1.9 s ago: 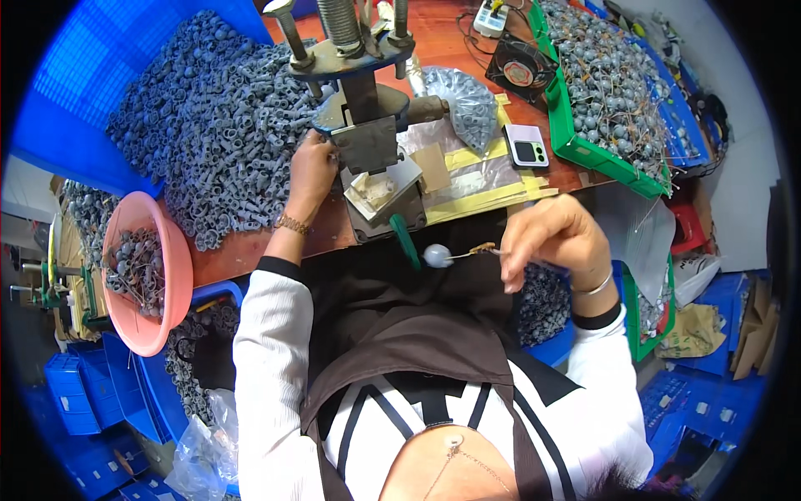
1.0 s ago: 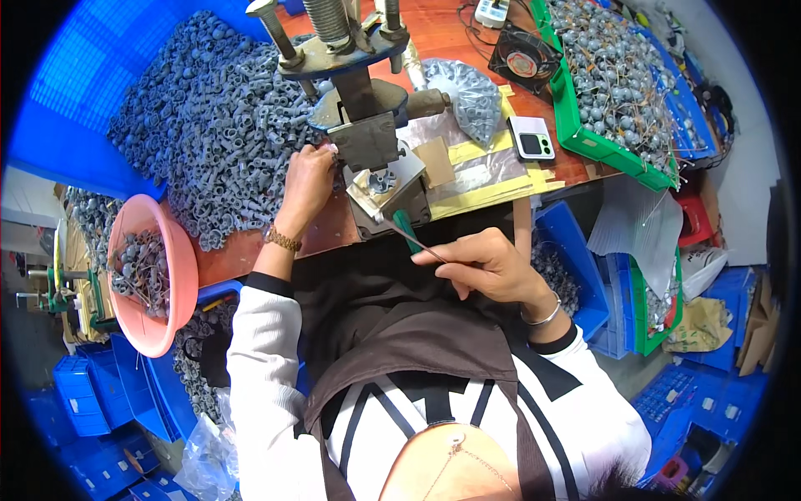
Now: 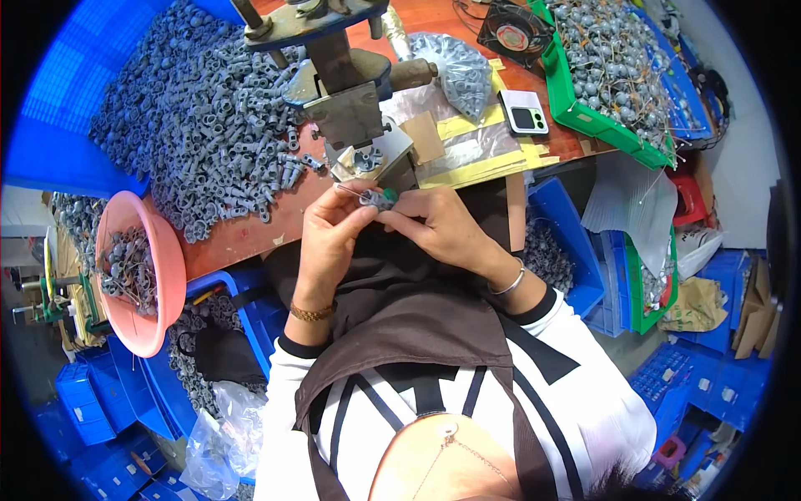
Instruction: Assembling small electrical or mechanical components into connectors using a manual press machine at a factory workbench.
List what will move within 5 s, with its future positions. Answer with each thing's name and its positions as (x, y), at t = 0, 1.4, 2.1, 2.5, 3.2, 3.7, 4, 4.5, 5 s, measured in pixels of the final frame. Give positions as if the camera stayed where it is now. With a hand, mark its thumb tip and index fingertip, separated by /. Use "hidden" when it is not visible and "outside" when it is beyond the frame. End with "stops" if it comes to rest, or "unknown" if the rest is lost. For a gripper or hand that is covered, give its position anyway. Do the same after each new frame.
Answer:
press lever with red knob: (390, 20) (390, 20) (413, 34) outside stops
wire with gray ball: (382, 210) (387, 181) (354, 189) (331, 211) hidden hidden hidden hidden hidden
wire with gray ball: hidden hidden hidden hidden (675, 56) (553, 145) (463, 208) (402, 232) (457, 210)
gray plastic connector half: (374, 199) (363, 160) (354, 164) (286, 242) hidden hidden hidden hidden hidden
gray plastic connector half: hidden hidden hidden hidden hidden hidden (327, 154) (366, 153) (369, 158)
left hand: (368, 205)/(370, 184) (362, 175)/(355, 159) (345, 195)/(332, 198) (228, 254)/(246, 253) (304, 127)/(305, 115) (295, 134)/(294, 133) (322, 172)/(322, 153) (369, 167)/(362, 150) (307, 184)/(300, 168)
right hand: (389, 218)/(401, 225) (404, 114)/(405, 118) (534, 46)/(536, 30) (597, 49)/(600, 51) (692, 56)/(655, 30) (559, 181)/(532, 196) (476, 227)/(462, 231) (422, 255)/(410, 253) (457, 225)/(443, 232)

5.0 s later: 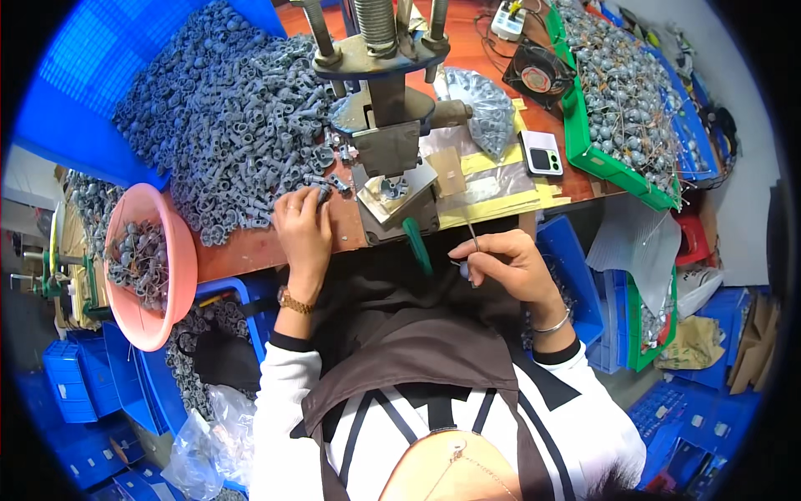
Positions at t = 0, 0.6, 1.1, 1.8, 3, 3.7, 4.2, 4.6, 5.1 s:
press lever with red knob: (444, 30) (444, 30) (444, 30) (444, 30) (471, 175) (433, 63) stops
wire with gray ball: (474, 243) (407, 232) (392, 224) (418, 207) (377, 197) (233, 247) hidden hidden hidden
wire with gray ball: hidden hidden hidden hidden hidden hidden hidden (639, 158) (526, 207)
gray plastic connector half: (322, 193) (355, 208) (387, 214) (421, 204) (372, 189) (226, 212) hidden hidden hidden
gray plastic connector half: hidden hidden hidden hidden hidden hidden hidden (305, 148) (393, 184)
left hand: (330, 203)/(325, 187) (337, 198)/(352, 176) (376, 212)/(387, 188) (306, 216)/(302, 197) (379, 202)/(375, 189) (188, 249)/(202, 241) (292, 166)/(285, 152) (304, 155)/(306, 137) (387, 195)/(384, 179)
right hand: (473, 256)/(460, 263) (417, 239)/(418, 255) (398, 226)/(399, 244) (421, 206)/(421, 203) (439, 160)/(459, 144) (618, 117)/(625, 121) (710, 65)/(692, 61) (644, 163)/(625, 172) (528, 221)/(515, 231)

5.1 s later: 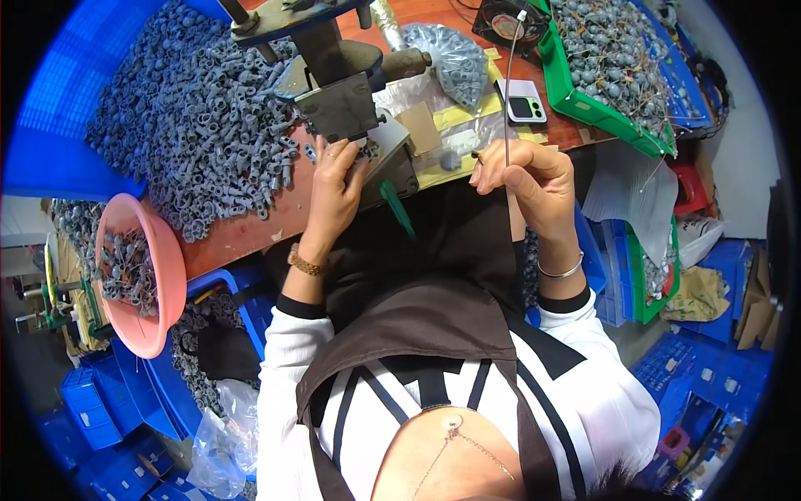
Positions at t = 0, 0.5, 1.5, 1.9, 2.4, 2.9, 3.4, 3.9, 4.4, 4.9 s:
press lever with red knob: (384, 15) (384, 15) (384, 15) (384, 15) (384, 15) (384, 15) (384, 15) (384, 15) (458, 196) (392, 24)
wire with gray ball: (507, 157) (470, 164) (380, 198) (370, 200) (378, 198) (406, 181) (367, 172) (384, 162) (360, 168) (373, 233)
gray plastic connector half: hidden hidden (325, 168) (340, 178) (368, 194) (399, 176) (361, 169) (365, 151) (357, 157) (346, 263)
left hand: (363, 161)/(358, 145) (376, 155)/(376, 138) (306, 165)/(323, 141) (325, 173)/(344, 146) (361, 198)/(372, 172) (295, 187)/(294, 171) (370, 184)/(361, 164) (362, 166)/(360, 151) (351, 168)/(344, 154) (287, 264)/(309, 274)
right hand: (510, 171)/(498, 184) (469, 170)/(458, 166) (388, 203)/(406, 217) (376, 205)/(393, 220) (384, 203)/(379, 214) (409, 167)/(409, 163) (375, 168)/(373, 164) (419, 50)/(415, 54) (429, 213)/(452, 180) (594, 44)/(606, 60)

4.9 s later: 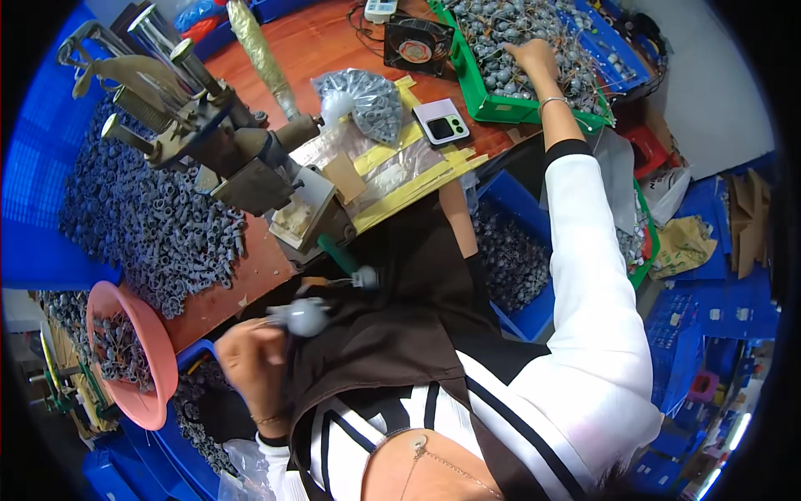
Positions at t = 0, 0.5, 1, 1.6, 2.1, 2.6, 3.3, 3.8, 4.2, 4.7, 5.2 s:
wire with gray ball: hidden hidden (584, 42) (491, 161) (433, 224) (423, 233) (404, 242) (356, 255) (330, 262) (324, 253) (322, 228)
gray plastic connector half: hidden hidden hidden hidden hidden (264, 250) (304, 204) stops
gray plastic connector half: hidden hidden hidden hidden hidden hidden hidden hidden (272, 251) (321, 254) (321, 229)
left hand: (250, 327)/(271, 333) (108, 344)/(101, 347) (242, 252)/(229, 241) (192, 280)/(185, 274) (270, 235)/(260, 224) (282, 248)/(263, 238) (320, 215)/(302, 200) (256, 250)/(246, 239) (267, 257)/(265, 234) (320, 270)/(307, 247) (290, 249)/(261, 241)
right hand: (510, 42)/(527, 54) (555, 4)/(547, 12) (594, 31)/(578, 15) (498, 153)/(474, 163) (431, 231)/(432, 245) (417, 238)/(418, 252) (408, 249)/(412, 259) (364, 258)/(371, 267) (334, 267)/(350, 279) (332, 253)/(338, 265) (326, 220)/(326, 215)

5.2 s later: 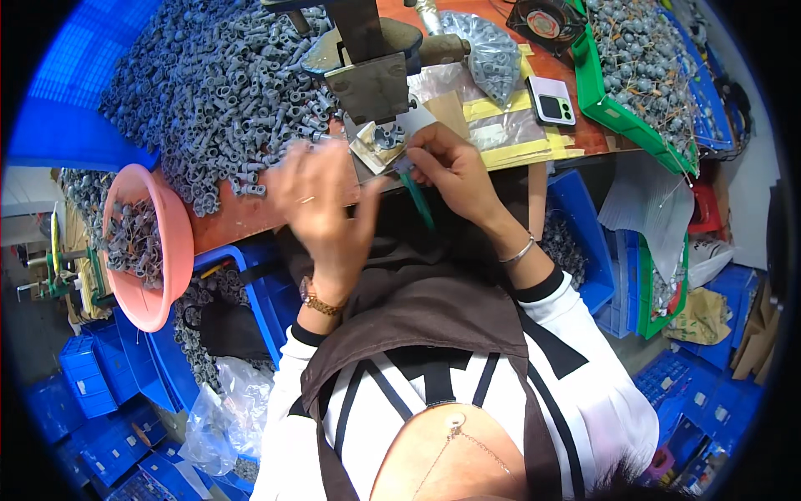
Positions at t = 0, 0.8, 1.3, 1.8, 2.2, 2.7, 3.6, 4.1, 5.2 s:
press lever with red knob: (427, 13) (427, 13) (427, 13) (495, 196) (424, 12) stops
wire with gray ball: (405, 163) (391, 155) (395, 154) (380, 154) (250, 190) (115, 250) hidden hidden hidden
wire with gray ball: hidden hidden hidden hidden hidden hidden (673, 109) (589, 196) (516, 177)
gray plastic connector half: (404, 163) (383, 139) (382, 138) (373, 142) (244, 175) (110, 235) hidden hidden hidden
gray plastic connector half: hidden hidden hidden hidden hidden hidden hidden (278, 167) (385, 138)
left hand: (368, 174)/(339, 156) (378, 154)/(373, 136) (374, 155)/(373, 137) (371, 158)/(364, 142) (400, 198)/(403, 208) (99, 262)/(102, 249) (245, 186)/(237, 170) (310, 171)/(300, 150) (327, 178)/(268, 159)
right hand: (413, 155)/(414, 150) (406, 158)/(412, 150) (425, 124)/(429, 123) (438, 136)/(476, 110) (606, 8)/(605, 7) (598, 41)/(605, 49) (717, 100)/(692, 74) (636, 174)/(587, 170) (519, 189)/(507, 194)

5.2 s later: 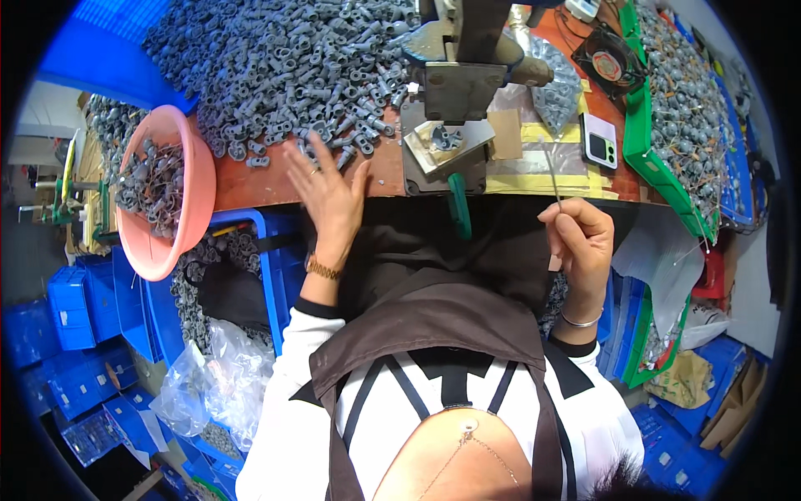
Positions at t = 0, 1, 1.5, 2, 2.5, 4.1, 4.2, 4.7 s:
wire with gray ball: (558, 204) (491, 211) (449, 200) (461, 209) (445, 177) (459, 208) (466, 226) hidden
gray plastic connector half: hidden (293, 163) (410, 177) (459, 203) (442, 173) (468, 197) (437, 245) hidden
left hand: (367, 164)/(313, 132) (298, 171)/(293, 158) (408, 185)/(396, 149) (453, 218)/(460, 194) (446, 197)/(440, 171) (442, 219)/(443, 230) (392, 225)/(403, 240) (126, 180)/(120, 177)
right hand: (560, 216)/(547, 218) (499, 215)/(500, 219) (458, 204)/(467, 209) (470, 179)/(463, 185) (450, 170)/(452, 165) (674, 69)/(673, 71) (674, 77)/(673, 80) (721, 73)/(718, 76)

